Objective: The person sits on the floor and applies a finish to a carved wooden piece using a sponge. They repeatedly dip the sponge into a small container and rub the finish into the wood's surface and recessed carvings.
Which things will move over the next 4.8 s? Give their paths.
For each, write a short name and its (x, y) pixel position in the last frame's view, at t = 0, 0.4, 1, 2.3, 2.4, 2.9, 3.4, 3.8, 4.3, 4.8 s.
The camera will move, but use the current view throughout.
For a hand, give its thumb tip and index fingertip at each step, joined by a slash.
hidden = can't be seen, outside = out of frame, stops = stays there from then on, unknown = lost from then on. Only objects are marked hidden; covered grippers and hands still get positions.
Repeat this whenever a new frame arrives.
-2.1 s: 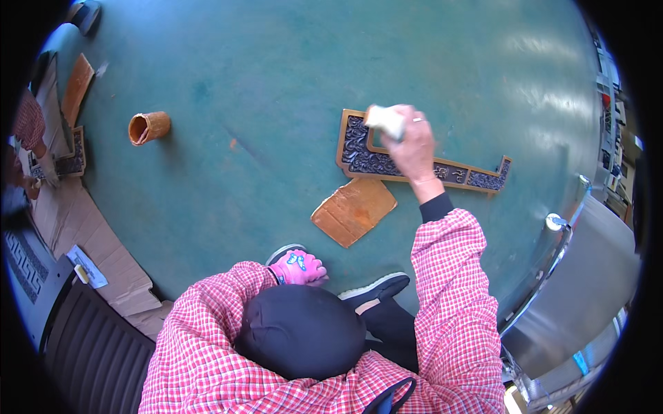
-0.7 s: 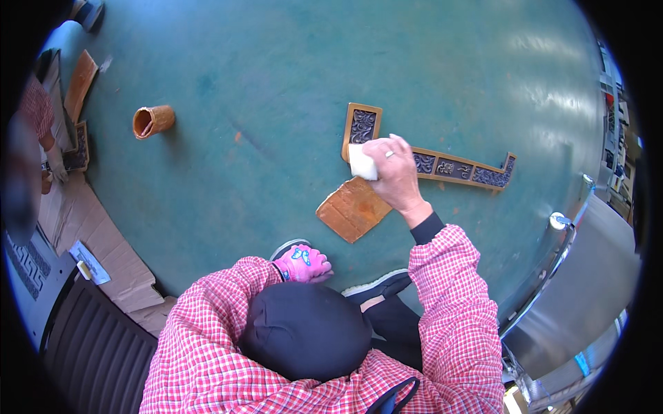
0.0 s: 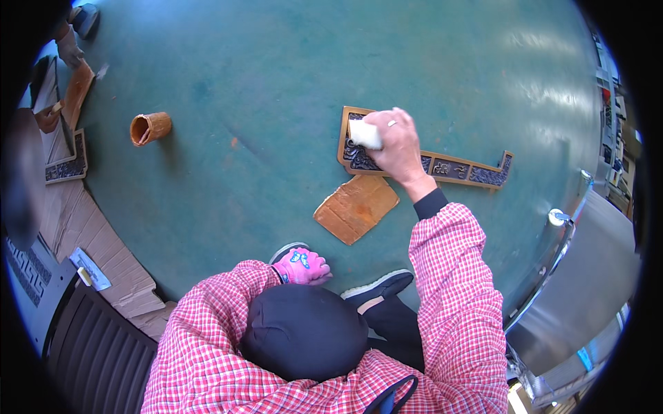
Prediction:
white sponge: (365, 134) (370, 129) (387, 117) (395, 163) (367, 167) (404, 166) (388, 222) (370, 224) (403, 169) (429, 171)
left hand: (328, 277)/(315, 273) (328, 279)/(317, 274) (327, 279)/(317, 275) (326, 278)/(315, 274) (326, 277)/(315, 272) (326, 277)/(313, 274) (326, 231)/(333, 210) (326, 220)/(333, 194) (322, 275)/(335, 265) (324, 275)/(333, 263)
right hand: (368, 140)/(367, 121) (370, 135)/(375, 117) (381, 126)/(392, 106) (386, 175)/(402, 159) (364, 176)/(375, 158) (395, 176)/(408, 161) (382, 230)/(397, 217) (367, 231)/(376, 217) (402, 176)/(416, 163) (419, 177)/(435, 165)

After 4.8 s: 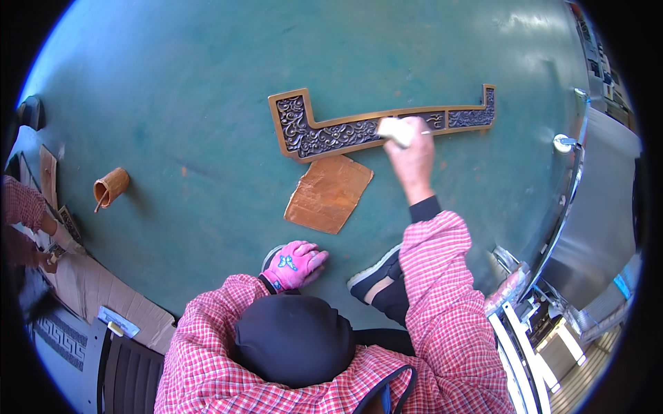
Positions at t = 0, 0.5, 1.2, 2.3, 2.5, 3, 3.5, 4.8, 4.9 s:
white sponge: (396, 130) (356, 146) (412, 124) (400, 134) (322, 156) (360, 143) (338, 130) (334, 152) (325, 140)
left hand: (320, 269)/(324, 255) (318, 268)/(323, 254) (319, 269)/(322, 254) (320, 267)/(323, 252) (320, 267)/(324, 254) (321, 267)/(325, 253) (322, 265)/(325, 251) (310, 252)/(318, 235) (313, 261)/(322, 245)
right hand: (387, 140)/(400, 123) (355, 153)/(364, 135) (405, 131)/(417, 117) (386, 144)/(396, 125) (332, 160)/(334, 138) (356, 153)/(362, 132) (327, 148)/(336, 130) (335, 168)/(345, 152) (324, 152)/(335, 136)

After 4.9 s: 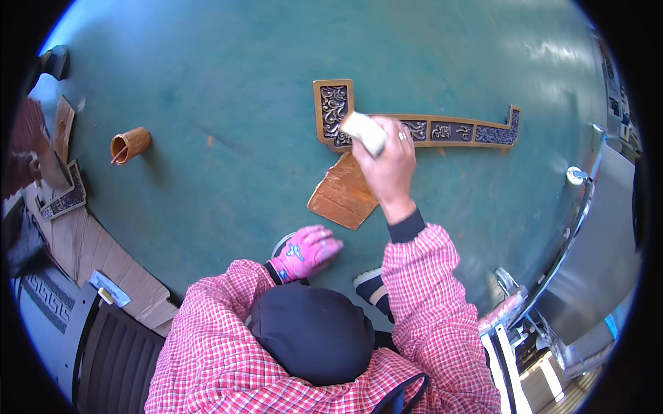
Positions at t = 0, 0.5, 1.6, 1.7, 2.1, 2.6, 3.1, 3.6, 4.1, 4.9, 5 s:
white sponge: (363, 132) (356, 103) (352, 146) (369, 142) (358, 138) (351, 144) (369, 145) (411, 133) (375, 138) (368, 204) (379, 201)
left hand: (326, 253)/(338, 238) (328, 262)/(335, 249) (328, 263)/(335, 249) (328, 262)/(334, 248) (327, 261)/(335, 248) (327, 261)/(334, 248) (326, 261)/(334, 248) (325, 261)/(332, 249) (324, 260)/(332, 247) (321, 221)/(330, 197) (319, 222)/(328, 198)
right hand: (359, 143)/(373, 129) (348, 115)/(363, 98) (351, 151)/(359, 134) (360, 149)/(369, 133) (350, 140)/(364, 125) (350, 153)/(359, 133) (373, 150)/(379, 133) (398, 142)/(409, 127) (377, 147)/(387, 130) (369, 210)/(377, 195) (372, 207)/(382, 194)

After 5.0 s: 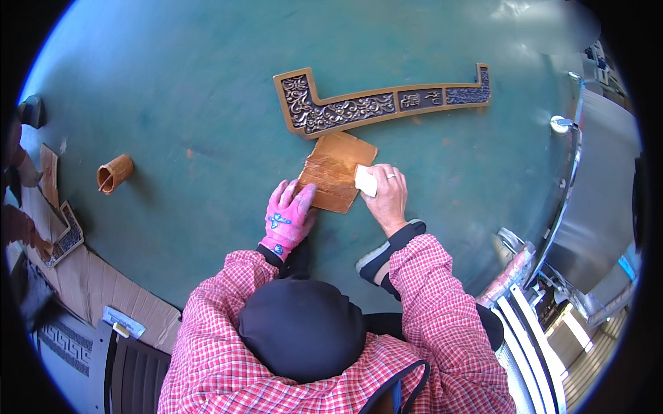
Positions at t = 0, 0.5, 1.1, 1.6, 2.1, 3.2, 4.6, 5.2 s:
white sponge: (366, 180) (498, 148) (451, 103) (468, 97) (446, 102) (447, 102) (421, 154) (398, 152)
paint-stained cardboard square: (335, 171) (335, 171) (335, 171) (335, 171) (335, 171) (335, 171) (368, 159) (373, 155)
left hand: (311, 212)/(314, 187) (301, 197)/(310, 166) (262, 172)/(285, 109) (391, 224)/(402, 185) (374, 215)/(382, 181) (378, 210)/(386, 177) (346, 172)/(329, 164) (351, 165)/(337, 156)
right hand: (360, 188)/(367, 173) (493, 157)/(499, 144) (453, 108)/(461, 96) (460, 104)/(470, 92) (445, 108)/(455, 94) (447, 108)/(455, 94) (419, 162)/(428, 146) (398, 157)/(399, 146)

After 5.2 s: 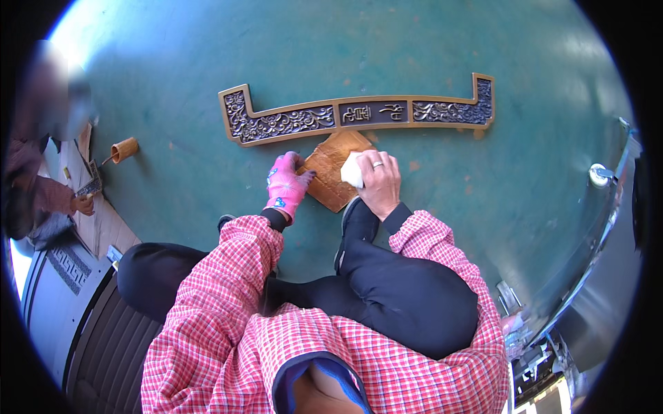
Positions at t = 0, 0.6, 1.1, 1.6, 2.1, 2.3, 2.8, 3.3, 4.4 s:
white sponge: (353, 170) (460, 124) (450, 122) (486, 117) (475, 121) (480, 118) (487, 100) (497, 88) (495, 77)
left hand: (311, 175)/(297, 164) (294, 146)/(288, 100) (281, 143)/(281, 103) (279, 143)/(281, 103) (279, 144)/(280, 101) (277, 144)/(279, 99) (276, 143)/(279, 104) stops
right hand: (354, 175)/(353, 162) (453, 133)/(468, 121) (454, 129)/(464, 114) (474, 125)/(485, 113) (476, 128)/(484, 116) (482, 125)/(491, 114) (490, 105)/(497, 94) (489, 93)/(496, 82) (486, 80)/(497, 73)

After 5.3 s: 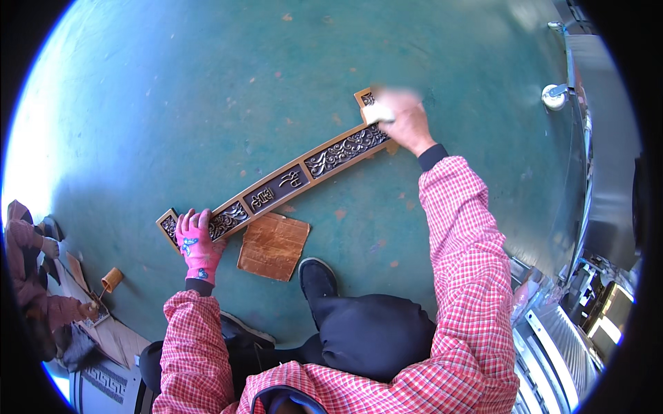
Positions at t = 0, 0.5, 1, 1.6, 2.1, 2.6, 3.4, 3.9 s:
white sponge: (378, 113) (389, 84) (406, 97) (388, 94) (374, 102) (406, 114) (393, 125) (382, 154)
right hand: (383, 110)/(388, 94) (382, 86)/(391, 81) (397, 103)/(403, 88) (396, 99)/(400, 86) (381, 100)/(384, 86) (405, 119)/(407, 107) (394, 134)/(394, 118) (377, 167)/(386, 149)

